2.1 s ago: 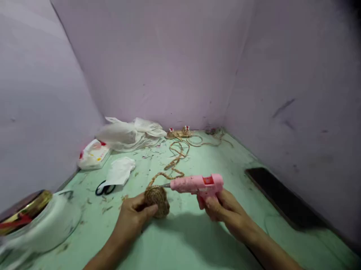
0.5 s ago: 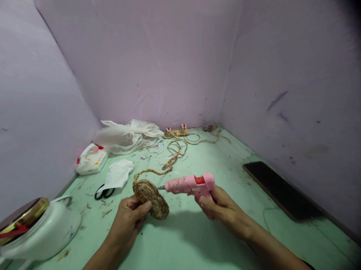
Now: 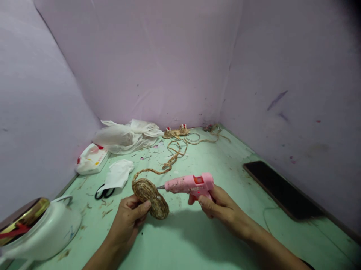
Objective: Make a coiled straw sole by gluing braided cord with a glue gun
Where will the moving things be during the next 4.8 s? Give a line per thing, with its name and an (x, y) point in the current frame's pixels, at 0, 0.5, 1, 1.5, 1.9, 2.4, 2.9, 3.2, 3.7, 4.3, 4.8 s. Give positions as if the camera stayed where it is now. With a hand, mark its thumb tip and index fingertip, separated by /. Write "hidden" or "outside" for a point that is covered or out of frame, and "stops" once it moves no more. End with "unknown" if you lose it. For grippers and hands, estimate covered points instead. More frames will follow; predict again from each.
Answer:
pink glue gun: (190, 184) (190, 185) (189, 186) (189, 186) (189, 188) (212, 157) (205, 157) stops
coiled straw sole: (151, 200) (152, 200) (152, 199) (150, 198) (150, 198) (159, 210) (161, 217) (161, 218) (165, 230) (170, 223) (189, 240)
braided straw cord: (171, 161) (171, 161) (171, 161) (171, 161) (171, 161) (171, 161) (171, 161) (170, 157) (180, 167) stops
left hand: (153, 202)/(148, 208) (154, 202)/(151, 207) (153, 200)/(148, 206) (152, 200)/(146, 208) (152, 199)/(145, 207) (160, 209)/(157, 215) (160, 212)/(164, 223) (159, 213)/(165, 222) (163, 220)/(161, 204) (168, 224)/(166, 207) (191, 235)/(182, 233)
right hand: (197, 197)/(189, 203) (197, 197)/(192, 202) (197, 198)/(195, 206) (196, 198)/(182, 199) (197, 200)/(182, 202) (208, 157)/(209, 163) (176, 169)/(168, 166) (162, 182)/(152, 177) (188, 202)/(182, 202) (188, 208)/(181, 212) (192, 200)/(183, 199)

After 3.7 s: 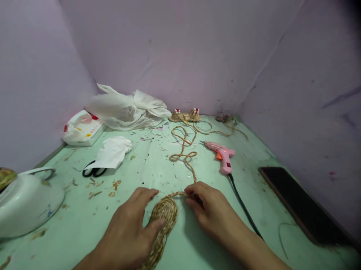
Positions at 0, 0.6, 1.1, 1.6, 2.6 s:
coiled straw sole: (161, 227) (166, 219) (188, 243) (186, 252) (187, 234)
left hand: (160, 217)/(159, 195) (165, 221)/(165, 200) (191, 239)/(180, 233) (177, 221)/(169, 220) unknown
right hand: (192, 200)/(184, 198) (191, 207)/(181, 208) (198, 198)/(186, 194) unknown

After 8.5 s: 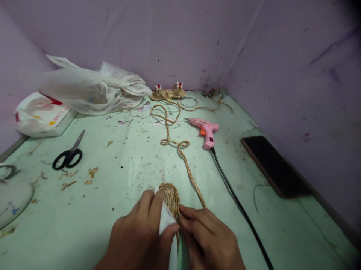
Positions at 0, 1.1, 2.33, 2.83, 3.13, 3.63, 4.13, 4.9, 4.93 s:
coiled straw sole: (170, 204) (157, 200) (166, 198) (166, 198) (166, 198) (166, 198) (157, 196) (169, 201) (168, 201)
braided straw cord: (177, 145) (173, 138) stops
white tissue sheet: (167, 221) (108, 198) (81, 194) stops
left hand: (162, 216)/(163, 194) (101, 173)/(114, 159) outside (159, 214)/(159, 239) (161, 202)/(152, 229) (129, 173)/(104, 194) (150, 205)/(152, 190) (155, 208)/(154, 193) (153, 208)/(154, 194)
right hand: (189, 229)/(178, 222) (195, 231)/(161, 197) outside (172, 232)/(166, 244) (177, 207)/(174, 215) (145, 256)/(161, 258) (166, 206)/(158, 186) (192, 200)/(193, 195) (191, 201)/(193, 196)

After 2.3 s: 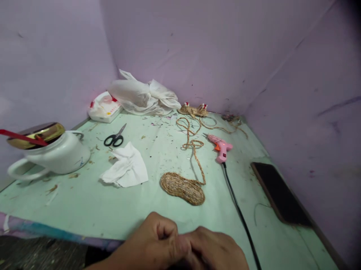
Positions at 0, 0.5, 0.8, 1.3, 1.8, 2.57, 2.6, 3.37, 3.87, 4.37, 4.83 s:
pink glue gun: (221, 146) (221, 146) (221, 146) (221, 146) (221, 146) (221, 146) (221, 146) (221, 146) (223, 146) (224, 149) (251, 187)
coiled straw sole: (182, 188) (182, 188) (182, 188) (182, 188) (177, 181) (187, 186) (186, 186) (186, 189) (184, 187) stops
left hand: (194, 236)/(172, 254) (191, 180)/(182, 202) (191, 176)/(178, 195) (164, 158)/(147, 166) (170, 187)/(171, 179) (175, 189)/(175, 179) (174, 188)/(175, 179) (179, 188)/(183, 187) (175, 185)/(177, 179) stops
right hand: (185, 239)/(179, 244) (196, 193)/(190, 201) (199, 184)/(194, 189) (171, 209)/(177, 220) (181, 193)/(179, 176) (202, 194)/(204, 190) (202, 194)/(205, 190) (188, 166)/(188, 161) (219, 155)/(222, 153) (224, 154)/(228, 157) (234, 206)/(229, 195)

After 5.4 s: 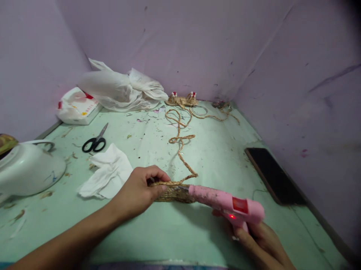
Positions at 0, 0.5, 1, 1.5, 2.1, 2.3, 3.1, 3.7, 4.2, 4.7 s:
pink glue gun: (232, 205) (226, 204) (233, 203) (238, 203) (242, 199) (243, 197) (242, 197) (246, 197) (249, 161) (218, 134)
left hand: (171, 189)/(169, 187) (171, 189)/(170, 187) (171, 190)/(170, 188) (172, 189)/(170, 187) (170, 188)/(170, 188) (170, 188)/(170, 188) (171, 187)/(170, 187) (169, 186)/(168, 187) (167, 184)/(167, 186) (159, 184)/(166, 187)
right hand: (234, 230)/(223, 212) (230, 227)/(219, 206) (234, 226)/(224, 212) (242, 225)/(230, 214) (247, 220)/(239, 225) (248, 218)/(233, 210) (250, 217)/(237, 215) (258, 215)/(244, 217) (251, 171)/(239, 175) (221, 133)/(223, 139)

